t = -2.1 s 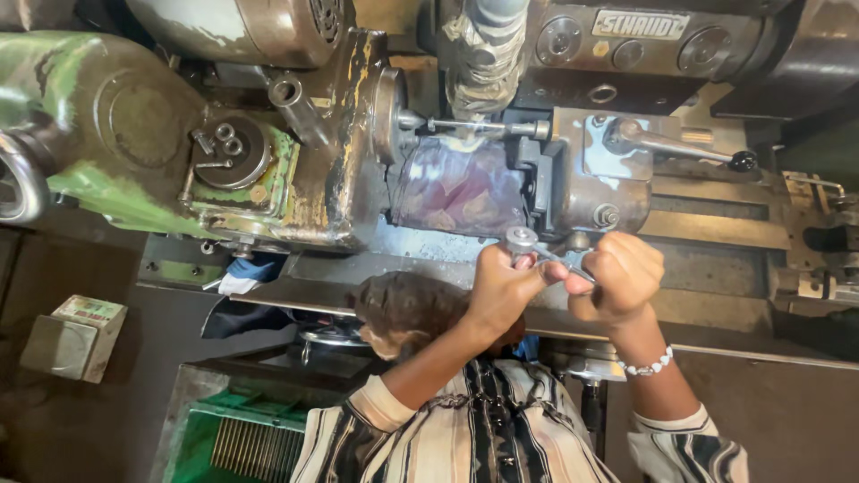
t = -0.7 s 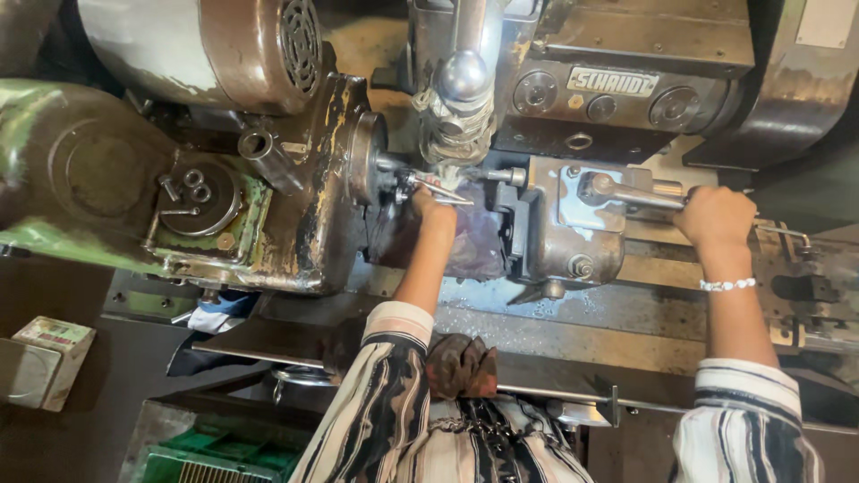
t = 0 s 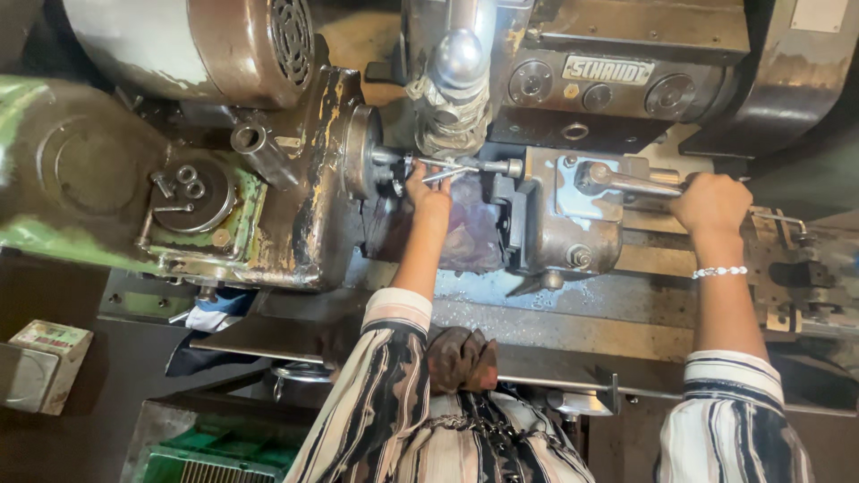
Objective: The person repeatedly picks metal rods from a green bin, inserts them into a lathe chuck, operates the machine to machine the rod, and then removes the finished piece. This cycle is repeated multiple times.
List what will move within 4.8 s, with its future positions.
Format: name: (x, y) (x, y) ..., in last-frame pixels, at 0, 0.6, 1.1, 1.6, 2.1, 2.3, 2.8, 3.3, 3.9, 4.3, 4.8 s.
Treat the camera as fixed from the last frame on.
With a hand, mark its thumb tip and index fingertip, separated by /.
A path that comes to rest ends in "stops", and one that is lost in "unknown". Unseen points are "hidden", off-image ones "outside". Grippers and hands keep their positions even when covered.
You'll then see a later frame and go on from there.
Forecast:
tailstock lever with black knob: (648, 186) (608, 224) (603, 231) (605, 228) (593, 229) (591, 227) (599, 219) (603, 232) (603, 232) hidden hidden
steel rod: (448, 164) (422, 177) (417, 181) (410, 185) (413, 182) (411, 183) (407, 185) (413, 202) (413, 202) (413, 202) hidden
steel rod: (444, 174) (414, 196) (411, 205) (406, 209) (401, 203) (399, 203) (396, 203) (378, 245) outside outside outside
metal ring clamp (drive dog): (408, 162) (386, 175) (381, 178) (378, 181) (376, 179) (374, 180) (373, 181) (374, 194) (374, 194) hidden hidden
metal ring clamp (drive dog): (399, 186) (371, 209) (367, 219) (365, 225) (361, 219) (360, 220) (357, 220) (342, 227) (137, 473) outside outside
left hand: (414, 155)/(415, 153) (381, 180)/(386, 175) (379, 194)/(377, 191) (378, 200)/(376, 196) (375, 193)/(374, 189) (372, 197)/(369, 190) (369, 195)/(368, 191) (365, 213)/(363, 214) outside outside outside
right hand: (672, 201)/(688, 194) (623, 258)/(636, 259) (615, 271)/(640, 266) (611, 267)/(632, 261) (590, 275)/(610, 277) (592, 269)/(614, 269) (592, 260)/(610, 257) outside (434, 458)/(442, 452) outside outside

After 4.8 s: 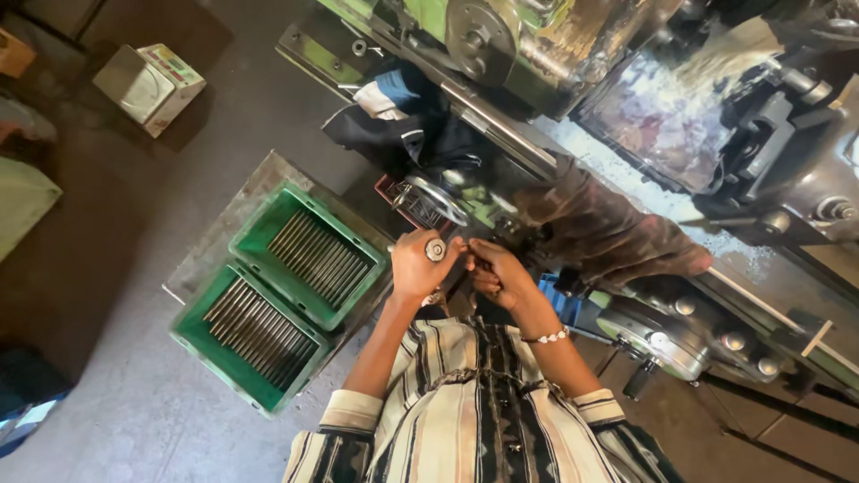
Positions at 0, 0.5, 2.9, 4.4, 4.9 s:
steel rod: (409, 250) (383, 257) hidden hidden hidden
metal ring clamp (drive dog): (435, 250) (431, 279) (450, 297) hidden hidden
left hand: (459, 239)/(438, 251) (437, 269)/(425, 274) (320, 237)/(303, 223) unknown
right hand: (473, 238)/(463, 248) (433, 261)/(436, 286) (447, 286)/(451, 284) (450, 280)/(453, 278) (433, 281)/(437, 278)

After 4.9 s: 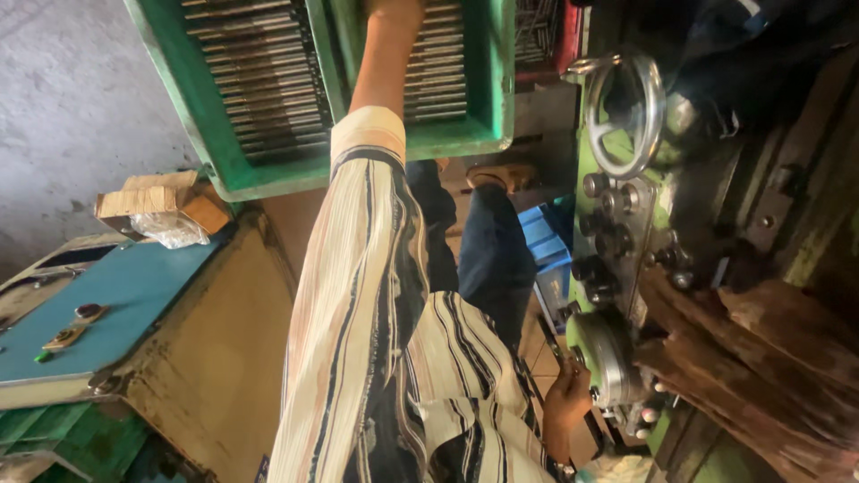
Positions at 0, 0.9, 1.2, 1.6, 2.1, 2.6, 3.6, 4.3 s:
small metal wrench: hidden hidden hidden hidden (654, 429) outside hidden outside
steel rod: hidden hidden (219, 42) (243, 72) (613, 391) outside outside outside
metal ring clamp (drive dog): hidden hidden hidden hidden (642, 396) outside outside outside
right hand: (570, 347)/(577, 345) (567, 360)/(568, 355) (559, 352)/(564, 352) (560, 359)/(566, 358) (658, 443)/(657, 437) outside outside outside

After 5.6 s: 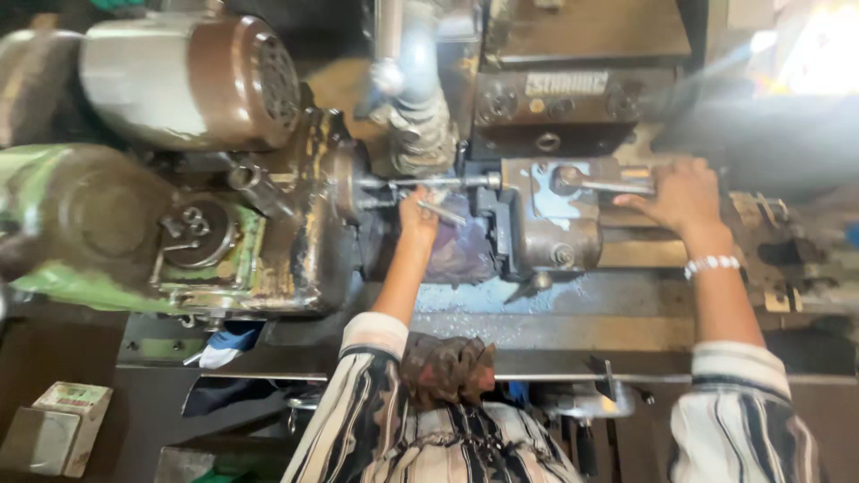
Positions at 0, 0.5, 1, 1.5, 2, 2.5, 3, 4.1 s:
tailstock lever with black knob: (620, 185) (618, 185) (621, 181) (622, 180) (611, 201) (623, 196) (623, 196) hidden
steel rod: (428, 182) (439, 214) (436, 191) (433, 193) (431, 195) (418, 212) (336, 279) outside
steel rod: (440, 212) (434, 204) (434, 181) (431, 185) (431, 186) (427, 191) (427, 191) hidden
metal ring clamp (drive dog): (393, 186) (402, 199) (394, 205) (394, 207) (393, 210) (382, 210) (335, 261) outside
left hand: (422, 177)/(424, 176) (421, 180)/(416, 173) (404, 174)/(401, 175) (406, 177)/(401, 176) (402, 180)/(403, 178) (384, 182)/(391, 186) (342, 288)/(333, 286) outside
right hand: (631, 189)/(656, 180) (647, 190)/(656, 186) (648, 183)/(657, 177) (647, 183)/(657, 179) (642, 215)/(656, 217) (757, 335)/(742, 338) (534, 372)/(539, 365) outside

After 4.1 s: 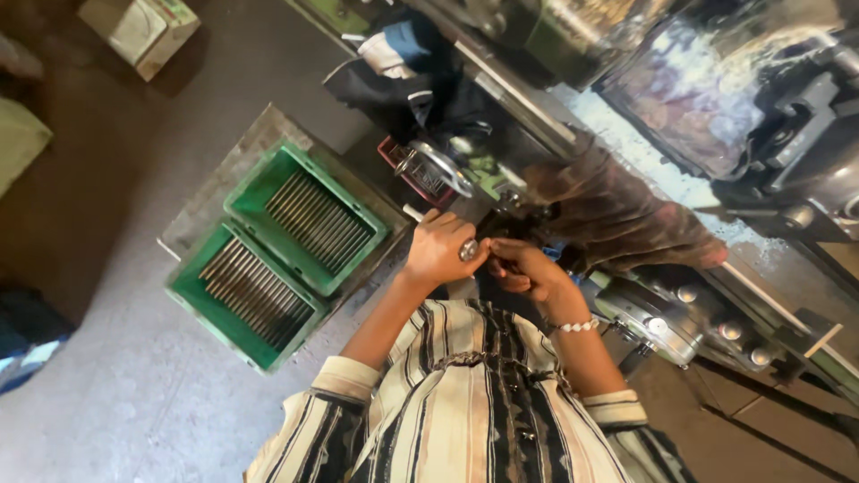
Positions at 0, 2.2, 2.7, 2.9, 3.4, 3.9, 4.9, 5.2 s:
small metal wrench: hidden hidden hidden hidden hidden (491, 253) (498, 287) (529, 272)
steel rod: hidden hidden hidden hidden hidden (382, 230) (467, 265) (458, 279)
metal ring clamp (drive dog): (468, 250) hidden hidden hidden hidden hidden (482, 258) (513, 302)
left hand: (488, 241)/(465, 244) (343, 195)/(325, 192) (261, 265)/(246, 240) (256, 259)/(242, 238) unknown
right hand: (495, 239)/(494, 253) (507, 260)/(515, 258) (519, 273)/(525, 272) (510, 277)/(516, 276) (513, 280)/(519, 278) (483, 248)/(485, 247) (498, 290)/(504, 285) (523, 298)/(506, 317)

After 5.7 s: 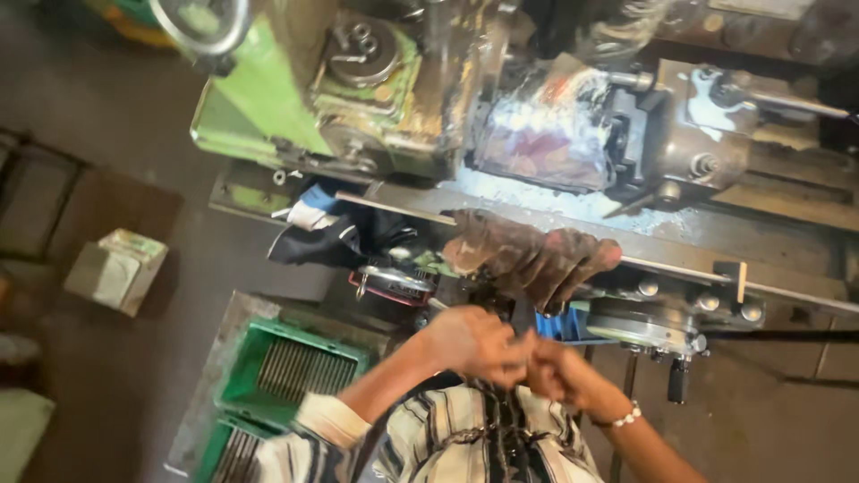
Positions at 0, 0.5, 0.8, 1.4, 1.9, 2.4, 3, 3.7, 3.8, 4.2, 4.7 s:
tailstock lever with black knob: (792, 103) (792, 103) (792, 103) (792, 103) (792, 103) (792, 103) (783, 86) (793, 85) (789, 86) (790, 87) (797, 86)
small metal wrench: (546, 297) (584, 238) (613, 212) (683, 148) (692, 133) hidden hidden hidden hidden hidden hidden
steel rod: hidden (562, 72) (562, 72) (562, 72) (562, 72) (562, 72) (562, 72) (573, 117) (572, 115) (571, 124) (571, 126)
steel rod: (463, 319) (535, 272) (552, 247) (598, 166) (614, 159) (609, 120) (623, 42) (614, 72) (612, 70) (610, 80) (608, 84)
metal ring clamp (drive dog): (532, 306) (546, 226) (575, 204) (601, 145) (615, 140) (626, 71) (588, 29) (583, 58) (582, 59) stops
metal ring clamp (drive dog): hidden hidden hidden hidden (544, 50) (544, 50) (544, 50) (549, 86) (548, 87) stops
left hand: (525, 368)/(526, 337) (558, 231)/(553, 239) (595, 210)/(584, 225) (625, 165)/(617, 171) (634, 161)/(632, 165) (639, 83)/(632, 90) outside (603, 34)/(593, 36) (601, 36)/(591, 37) (607, 47)/(591, 41) (598, 46)/(592, 40)
right hand: (534, 338)/(542, 359) (583, 248)/(591, 230) (608, 234)/(624, 217) (665, 153)/(721, 150) (696, 136)/(724, 138) (773, 78)/(770, 101) (835, 60)/(853, 60) (845, 66)/(855, 51) (847, 64)/outside stops

